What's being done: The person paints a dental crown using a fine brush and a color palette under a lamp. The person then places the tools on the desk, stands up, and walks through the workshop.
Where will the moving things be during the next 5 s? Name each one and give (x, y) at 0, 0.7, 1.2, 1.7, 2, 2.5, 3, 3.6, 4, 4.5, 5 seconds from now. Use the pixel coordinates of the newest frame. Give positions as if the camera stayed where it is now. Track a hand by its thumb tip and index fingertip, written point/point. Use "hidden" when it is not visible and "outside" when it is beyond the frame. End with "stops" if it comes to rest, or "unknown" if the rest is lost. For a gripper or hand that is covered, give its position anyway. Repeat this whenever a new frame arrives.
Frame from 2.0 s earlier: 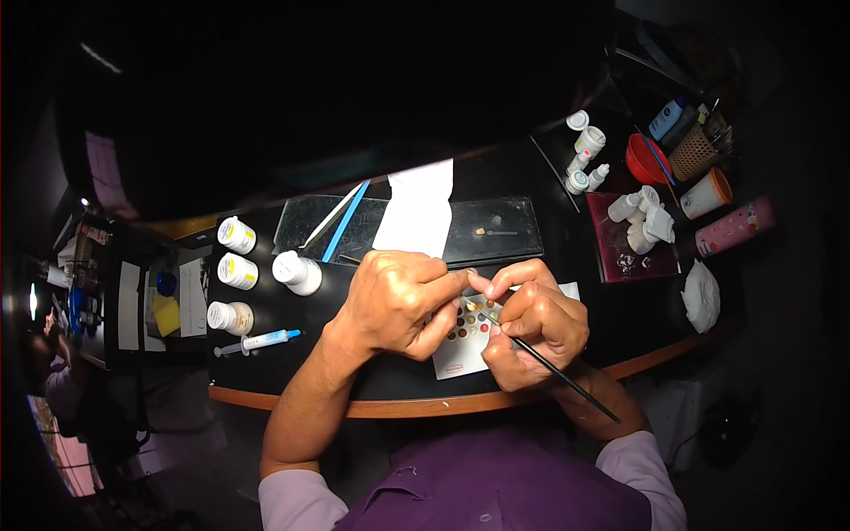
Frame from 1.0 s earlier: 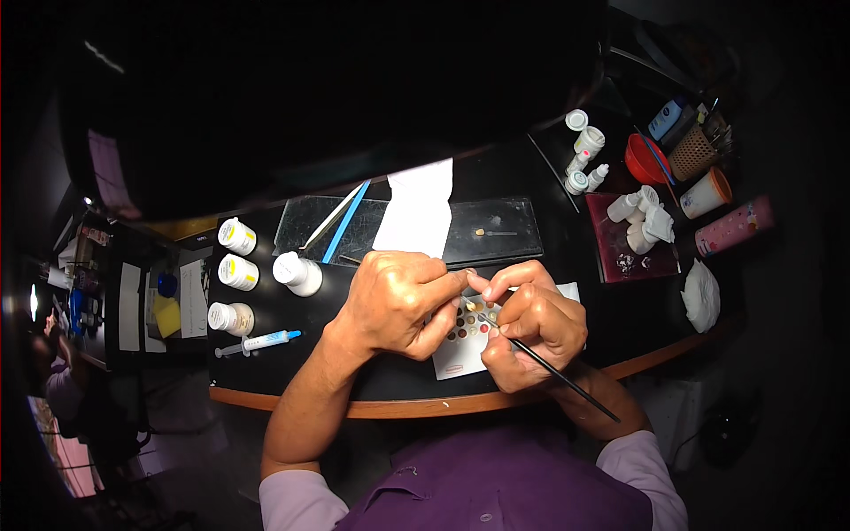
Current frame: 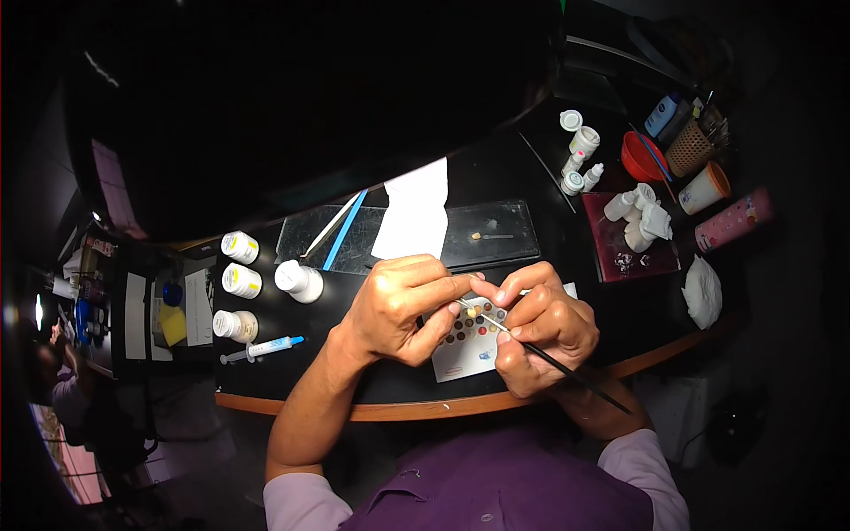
fine black paintbrush: (556, 364) (558, 367) (614, 334) (588, 361) (588, 362) (592, 361) (563, 365) (556, 377) stops
dental crown on a thin holder: (471, 312) (472, 314) (458, 302) (458, 300) (459, 302) (459, 302) (468, 318) (472, 331) stops
left hand: (448, 303)/(475, 282) (447, 303)/(474, 283) (435, 300)/(465, 265) (437, 292)/(465, 266) (438, 294)/(466, 265) (439, 299)/(468, 265) (449, 311)/(475, 280) (448, 326)/(486, 299) (449, 324)/(487, 298) stops
right hand: (506, 324)/(521, 331) (509, 329)/(522, 335) (576, 314)/(591, 316) (546, 348)/(555, 349) (545, 348)/(554, 349) (551, 345)/(560, 345) (508, 341)/(523, 342) (503, 349)/(523, 355) stops

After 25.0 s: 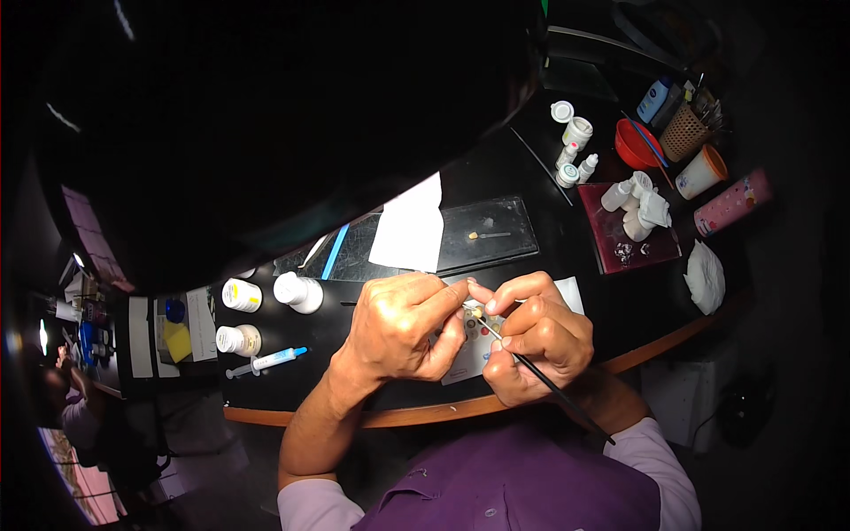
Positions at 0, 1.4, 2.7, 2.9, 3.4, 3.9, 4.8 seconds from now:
fine black paintbrush: (546, 381) (555, 379) (554, 380) (562, 371) (581, 351) (570, 349) (561, 352)
dental crown on a thin holder: (477, 313) (477, 314) (474, 316) (471, 300) (482, 285) stops
left hand: (452, 308)/(467, 287) (452, 309)/(472, 285) (448, 310)/(473, 283) (455, 297)/(471, 276) (470, 298)/(483, 278) (473, 296)/(494, 288) (474, 291)/(495, 289)
right hand: (494, 338)/(513, 346) (506, 342)/(520, 344) (503, 339)/(524, 346) (511, 334)/(530, 335) (523, 329)/(544, 314) (518, 315)/(540, 315) (511, 310)/(530, 315)

